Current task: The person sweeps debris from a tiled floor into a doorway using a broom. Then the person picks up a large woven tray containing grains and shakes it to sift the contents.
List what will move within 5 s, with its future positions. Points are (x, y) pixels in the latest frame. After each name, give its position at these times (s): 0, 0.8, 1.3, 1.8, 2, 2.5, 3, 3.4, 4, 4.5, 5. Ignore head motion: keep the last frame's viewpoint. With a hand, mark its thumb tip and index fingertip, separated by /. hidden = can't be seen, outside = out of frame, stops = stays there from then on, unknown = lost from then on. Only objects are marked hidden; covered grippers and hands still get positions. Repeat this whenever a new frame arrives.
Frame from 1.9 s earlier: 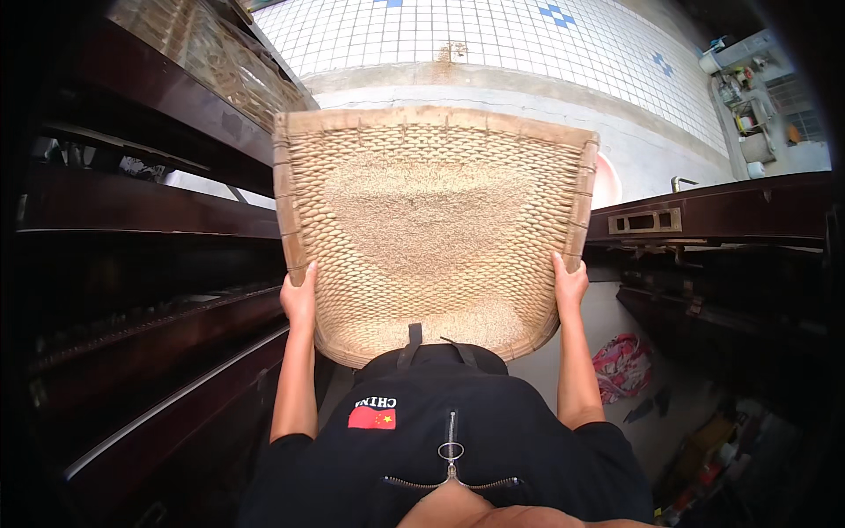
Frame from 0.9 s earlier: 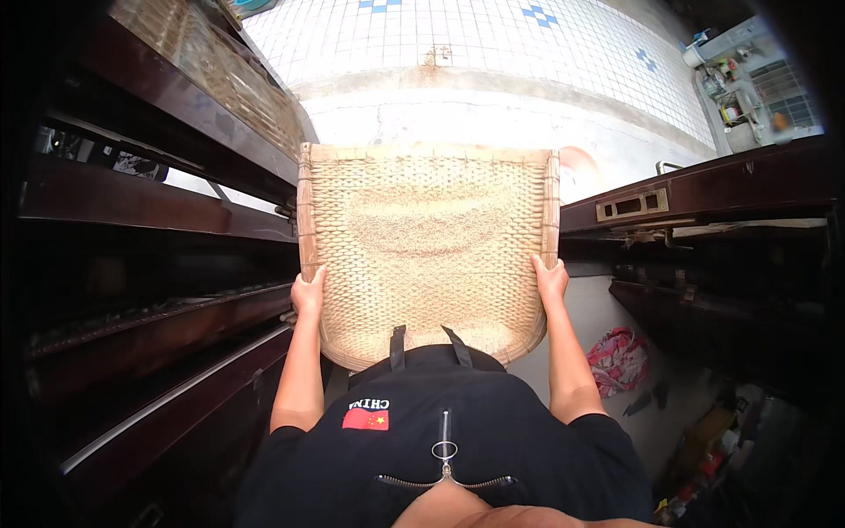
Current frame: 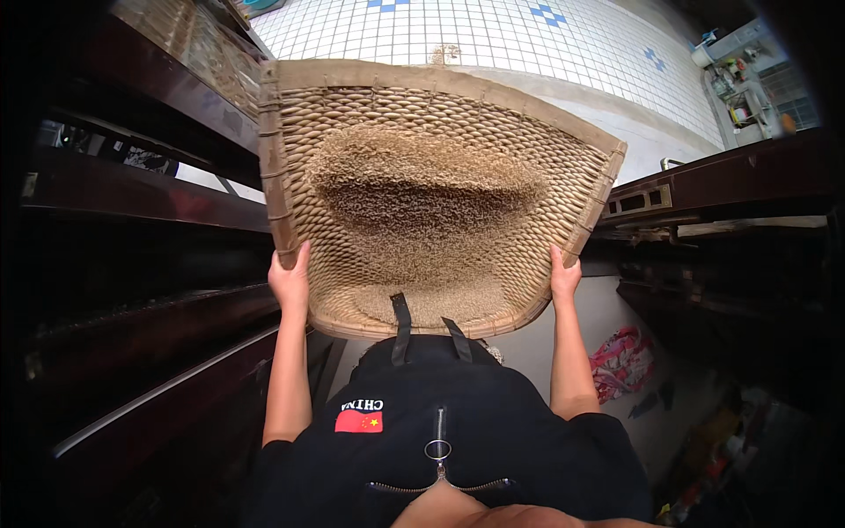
large woven tray with grains: (430, 209) (436, 246) (438, 236) (444, 223) (435, 243) (431, 242) (446, 228) (448, 238) (420, 223) (435, 234) (427, 245)
left hand: (309, 246)/(302, 246) (330, 259)/(321, 264) (329, 247)/(319, 252) (328, 250)/(323, 253) (326, 260)/(317, 266) (326, 258)/(319, 263) (330, 248)/(324, 253) (328, 241)/(323, 253) (308, 255)/(310, 254) (318, 267)/(321, 267) (314, 275)/(317, 277)

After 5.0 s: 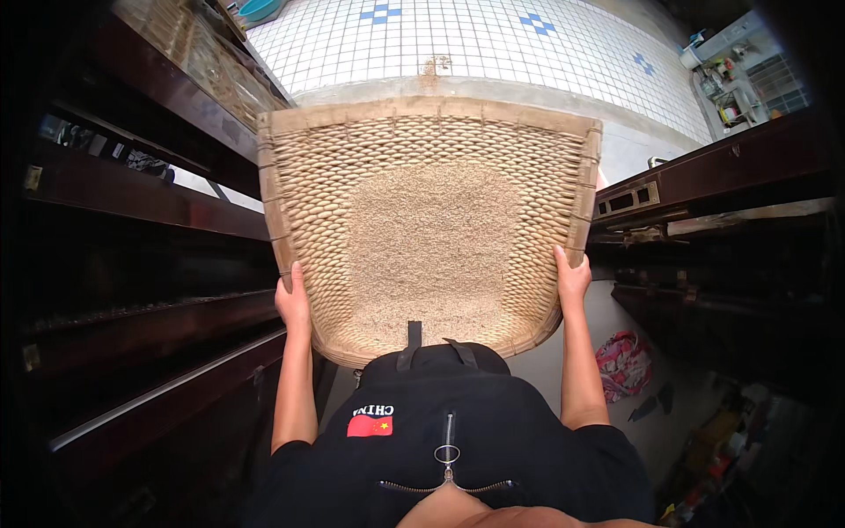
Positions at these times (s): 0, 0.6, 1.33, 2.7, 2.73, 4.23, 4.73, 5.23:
large woven tray with grains: (432, 231) (440, 220) (430, 203) (427, 230) (432, 228) (450, 265) (441, 267) (427, 246)
left hand: (300, 263)/(303, 268) (299, 262)/(309, 263) (301, 240)/(297, 248) (299, 247)/(309, 256) (307, 243)/(314, 254) (289, 232)/(300, 236) (310, 223)/(327, 224) (314, 223)/(322, 233)
right hand: (558, 248)/(569, 251) (561, 241)/(576, 246) (549, 238)/(559, 241) (545, 245)/(559, 251) (552, 248)/(565, 255) (538, 298)/(556, 305) (529, 315)/(555, 329) (537, 313)/(570, 325)

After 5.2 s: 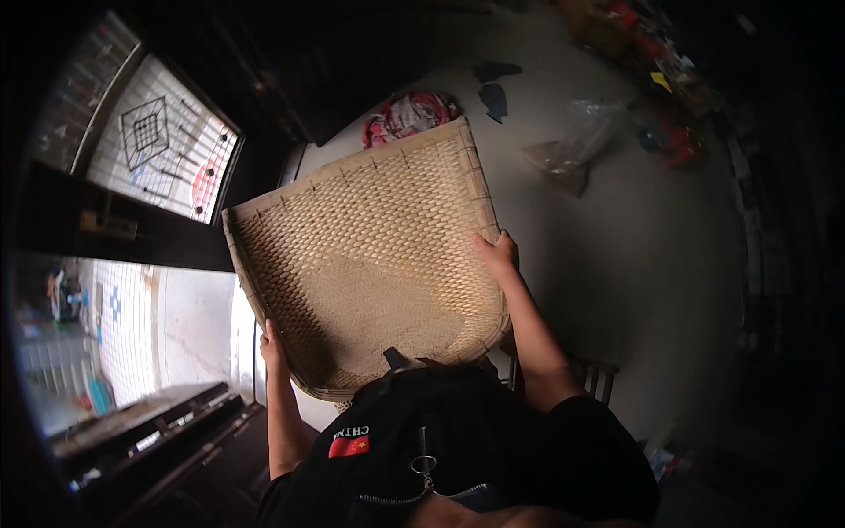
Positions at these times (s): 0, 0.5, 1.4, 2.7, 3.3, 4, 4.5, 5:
large woven tray with grains: (372, 264) (380, 287) (380, 289) (369, 281) (378, 294) (365, 288) stops
left hand: (273, 319)/(283, 329) (269, 331)/(278, 352) (265, 325)/(271, 350) (263, 331)/(262, 334) (257, 329)/(252, 332) (294, 262)/(293, 261) (276, 278)/(278, 276) (259, 282)/(261, 277)
right hand: (478, 241)/(505, 235) (471, 229)/(490, 226) (459, 198)/(477, 194) (457, 200)/(469, 190) (459, 202)/(471, 195) (418, 229)/(413, 217) (321, 260)/(308, 240) (326, 281)/(325, 280)

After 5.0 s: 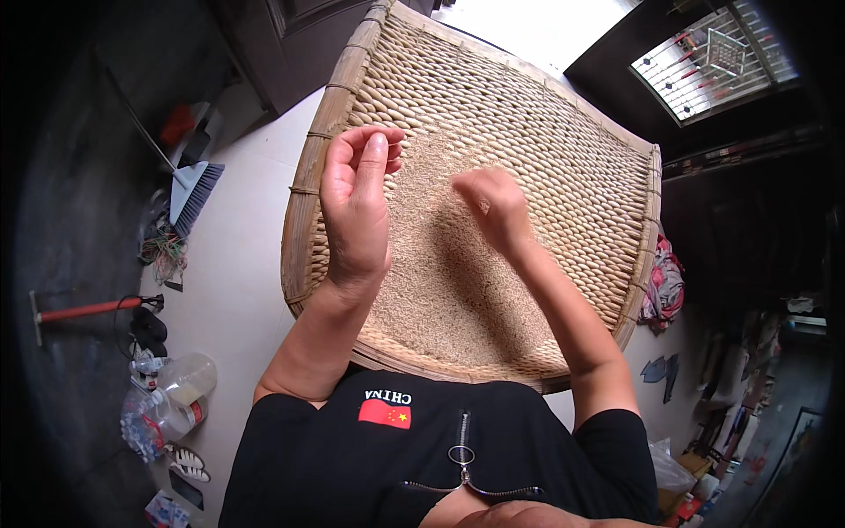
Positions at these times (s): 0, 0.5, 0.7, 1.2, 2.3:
left hand: (375, 137)/(385, 132) (377, 131)/(386, 125) (379, 131)/(387, 125) (382, 134)/(391, 130) (426, 168)/(445, 170)
right hand: (452, 193)/(452, 190) (439, 145)/(438, 143) (440, 143)/(444, 141) (470, 151)/(462, 148) (453, 166)/(449, 149)

